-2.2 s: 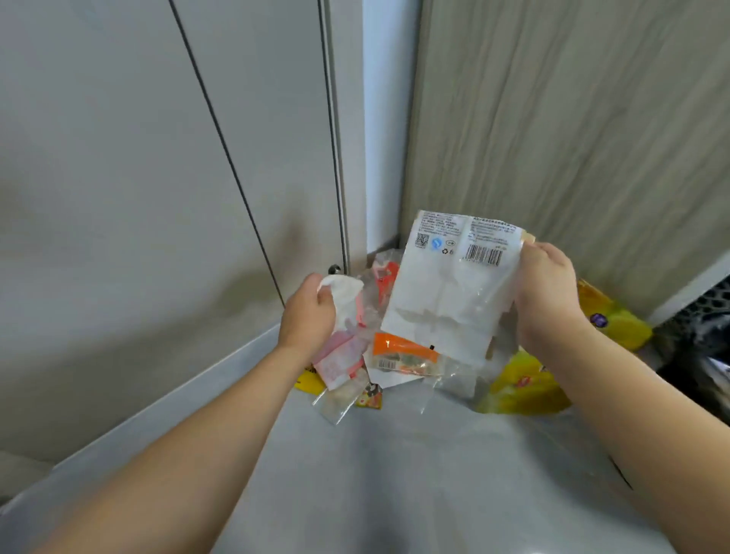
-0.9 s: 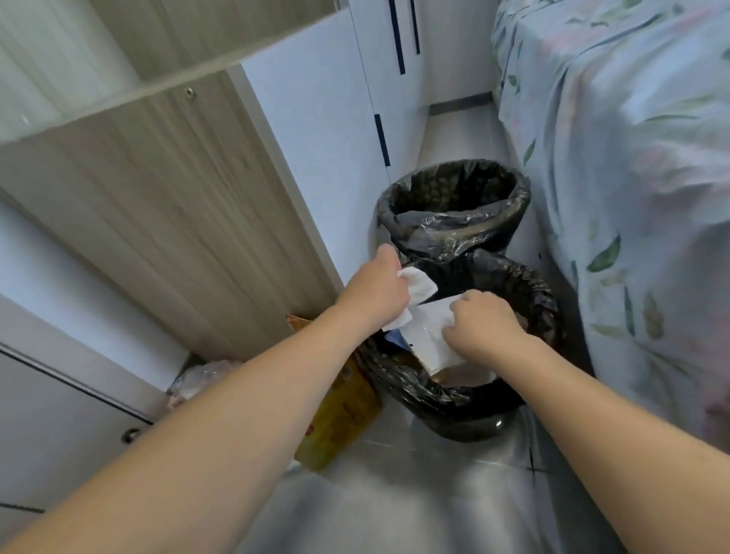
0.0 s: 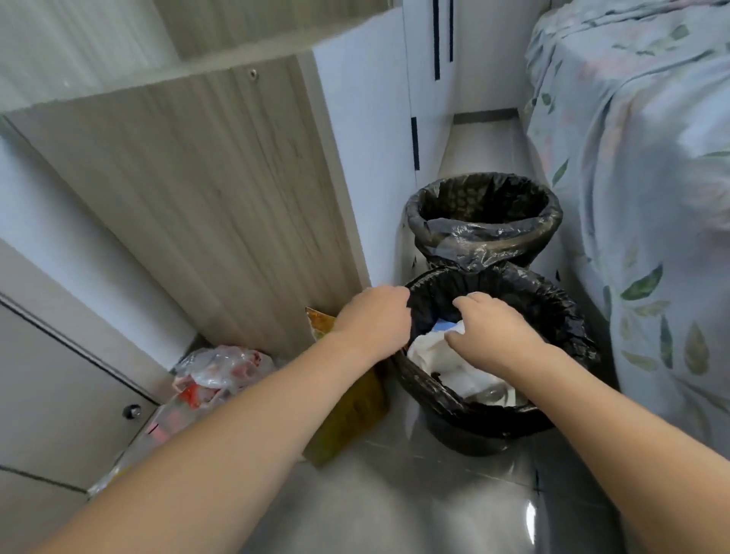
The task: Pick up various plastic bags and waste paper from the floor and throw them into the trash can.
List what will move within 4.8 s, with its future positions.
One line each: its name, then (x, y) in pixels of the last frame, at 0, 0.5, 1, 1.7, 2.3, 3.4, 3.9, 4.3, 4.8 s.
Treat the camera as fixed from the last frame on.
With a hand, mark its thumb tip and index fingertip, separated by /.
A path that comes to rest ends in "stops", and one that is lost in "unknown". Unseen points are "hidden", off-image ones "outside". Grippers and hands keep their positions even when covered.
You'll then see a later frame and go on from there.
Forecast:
pink and white wrapper: (178, 501) (178, 501) (178, 501) (184, 496) (184, 488) (323, 280) (457, 274) (475, 315) (452, 331)
orange and clear snack packet: (231, 453) (231, 453) (231, 453) (223, 458) (178, 443) (471, 332) (505, 358) (509, 353) (498, 373)
left hand: (406, 304)/(400, 315) (186, 373)/(188, 363) (97, 552)/(93, 538) (164, 538)/(162, 506) (164, 527)/(167, 510) (295, 298)/(304, 293) (426, 292)/(434, 302) (473, 341)/(452, 310) (409, 296)/(413, 288)
right hand: (450, 326)/(457, 307) (245, 363)/(251, 327) (172, 492)/(174, 456) (227, 490)/(225, 445) (210, 434)/(206, 445) (468, 288)/(470, 303) (525, 324)/(516, 326) (530, 319)/(520, 321) (464, 297)/(458, 285)

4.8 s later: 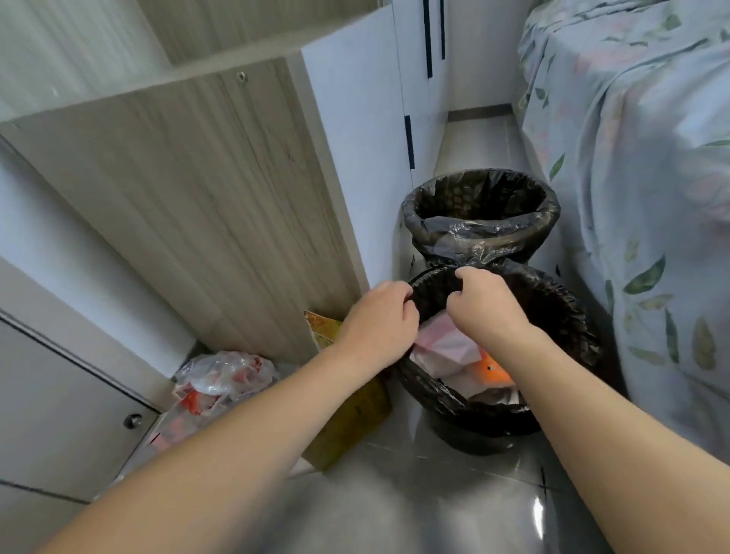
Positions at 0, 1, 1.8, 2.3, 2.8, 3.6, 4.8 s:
white card with two round holes: (231, 497) (231, 497) (229, 508) (195, 430) (431, 299) (495, 347) hidden
small clear plastic sleeve: outside outside outside (149, 488) (302, 301) hidden hidden
left hand: (409, 296)/(413, 288) outside (182, 552)/outside (155, 492)/(161, 488) (290, 307)/(300, 305) (444, 353)/(442, 339) (130, 518)/(126, 512)
right hand: (465, 295)/(458, 284) (226, 503)/(217, 475) (224, 480)/(228, 473) (197, 401)/(199, 408) (429, 262)/(427, 270) (505, 319)/(501, 321) (176, 504)/(179, 460)

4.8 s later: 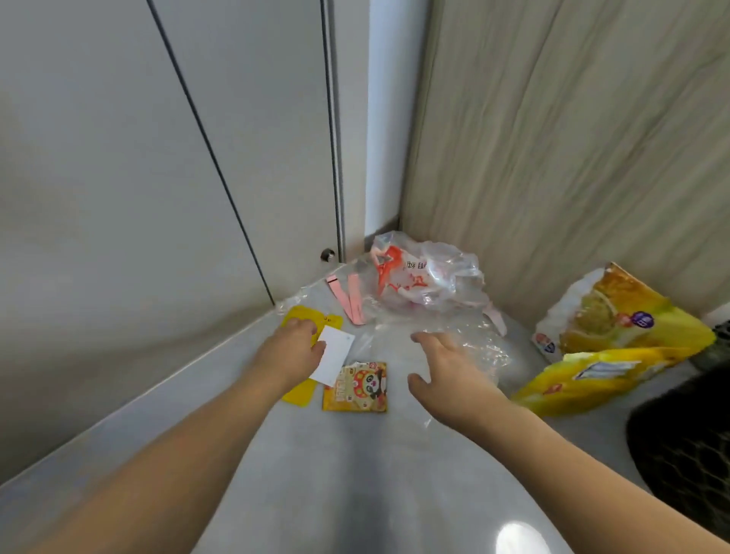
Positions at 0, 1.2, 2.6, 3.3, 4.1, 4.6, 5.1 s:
small cartoon panda packet: (356, 386) (375, 382) outside stops
small white paper tag: (331, 355) (334, 352) outside stops
small yellow wrapper: (306, 343) (306, 343) (306, 343) (306, 343) (307, 339) (305, 337) (379, 302)
large yellow snack bag: (616, 340) (616, 340) (616, 340) (616, 340) (616, 340) (488, 388) (507, 405)
left hand: (322, 341)/(314, 332) (317, 356)/(314, 362) outside (429, 280)/(419, 273) (323, 371)/(295, 355) (316, 376)/(301, 373) (380, 350)/(370, 355)
right hand: (411, 370)/(413, 329) (398, 363)/(394, 364) outside (514, 355)/(506, 325) (380, 350)/(371, 320) (460, 339)/(507, 302) (523, 347)/(519, 348)

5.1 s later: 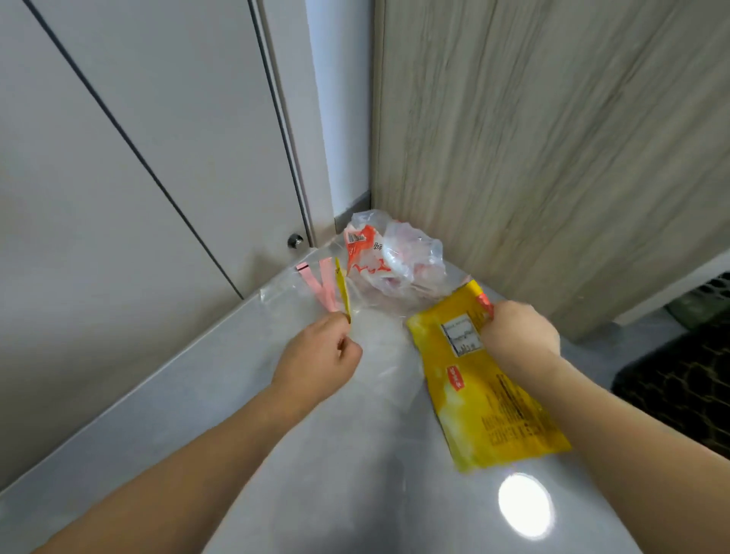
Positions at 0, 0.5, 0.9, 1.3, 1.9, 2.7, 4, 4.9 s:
small yellow wrapper: (342, 291) (646, 216) outside outside outside outside outside outside
large yellow snack bag: (485, 383) outside outside outside outside outside outside outside
left hand: (347, 342)/(336, 348) (713, 231)/(672, 248) outside outside outside outside outside outside
right hand: (497, 322)/(494, 324) outside outside outside outside outside outside outside

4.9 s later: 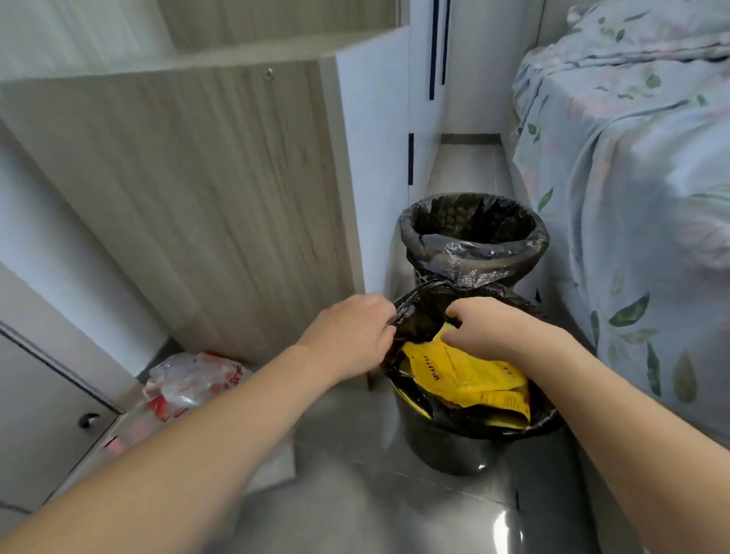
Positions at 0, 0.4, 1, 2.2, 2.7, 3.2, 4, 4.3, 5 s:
frosted rectangular plastic bag: hidden hidden (164, 492) (139, 401) (391, 292) (500, 364) (411, 383) hidden hidden
square clear wrapper with white backing: (274, 466) (274, 466) (259, 457) (292, 382) (479, 360) (526, 354) hidden hidden hidden
large clear plastic bag: hidden hidden hidden hidden hidden hidden hidden (162, 479) (187, 474)
left hand: (395, 323)/(387, 326) (191, 407)/(197, 401) (189, 535)/(186, 493) (146, 397)/(168, 394) (377, 285)/(376, 302) (470, 338)/(460, 350) (143, 444)/(141, 446) outside/(102, 510) outside/(114, 533)
right hand: (444, 332)/(448, 319) (257, 397)/(257, 379) (265, 485)/(284, 466) (309, 347)/(299, 338) (500, 334)/(496, 332) (517, 322)/(509, 315) (222, 400)/(225, 387) (179, 502)/(182, 474) (196, 487)/(189, 473)

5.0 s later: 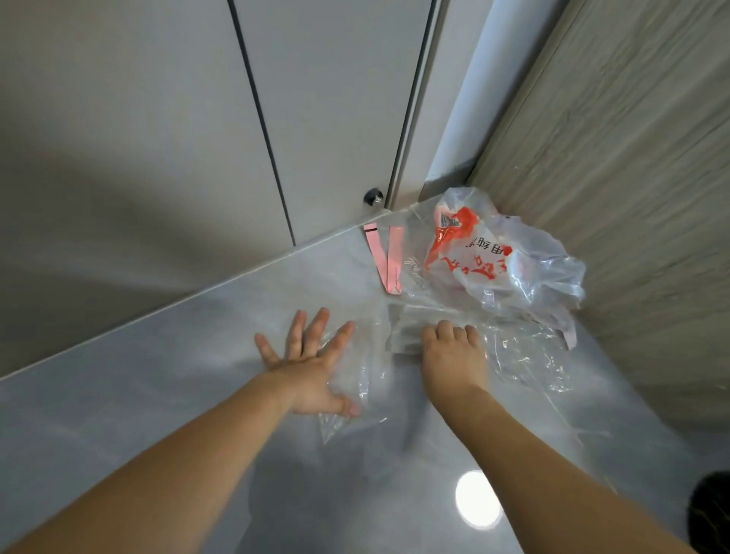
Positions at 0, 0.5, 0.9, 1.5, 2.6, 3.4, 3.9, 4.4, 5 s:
small crinkled clear wrapper: (356, 383) (368, 363) (690, 428) outside hidden hidden hidden hidden hidden
large clear plastic bag: (428, 329) (449, 400) outside outside outside stops
crinkled clear plastic film: (525, 356) (525, 356) (525, 356) (525, 356) (525, 356) (506, 351) (534, 366) outside outside
clear wrapper with pale pink strip: (567, 329) (567, 329) (567, 329) (567, 329) (567, 329) (556, 323) (600, 381) outside outside
left hand: (357, 415)/(350, 325) (368, 354)/(372, 336) (673, 439)/(635, 432) outside (501, 358)/(499, 353) (500, 384)/(497, 378) (510, 388)/(507, 374) outside outside
right hand: (440, 356)/(431, 330) (510, 381)/(527, 408) outside outside (669, 422)/(635, 388) (565, 320)/(562, 342) (644, 413)/(635, 428) outside outside

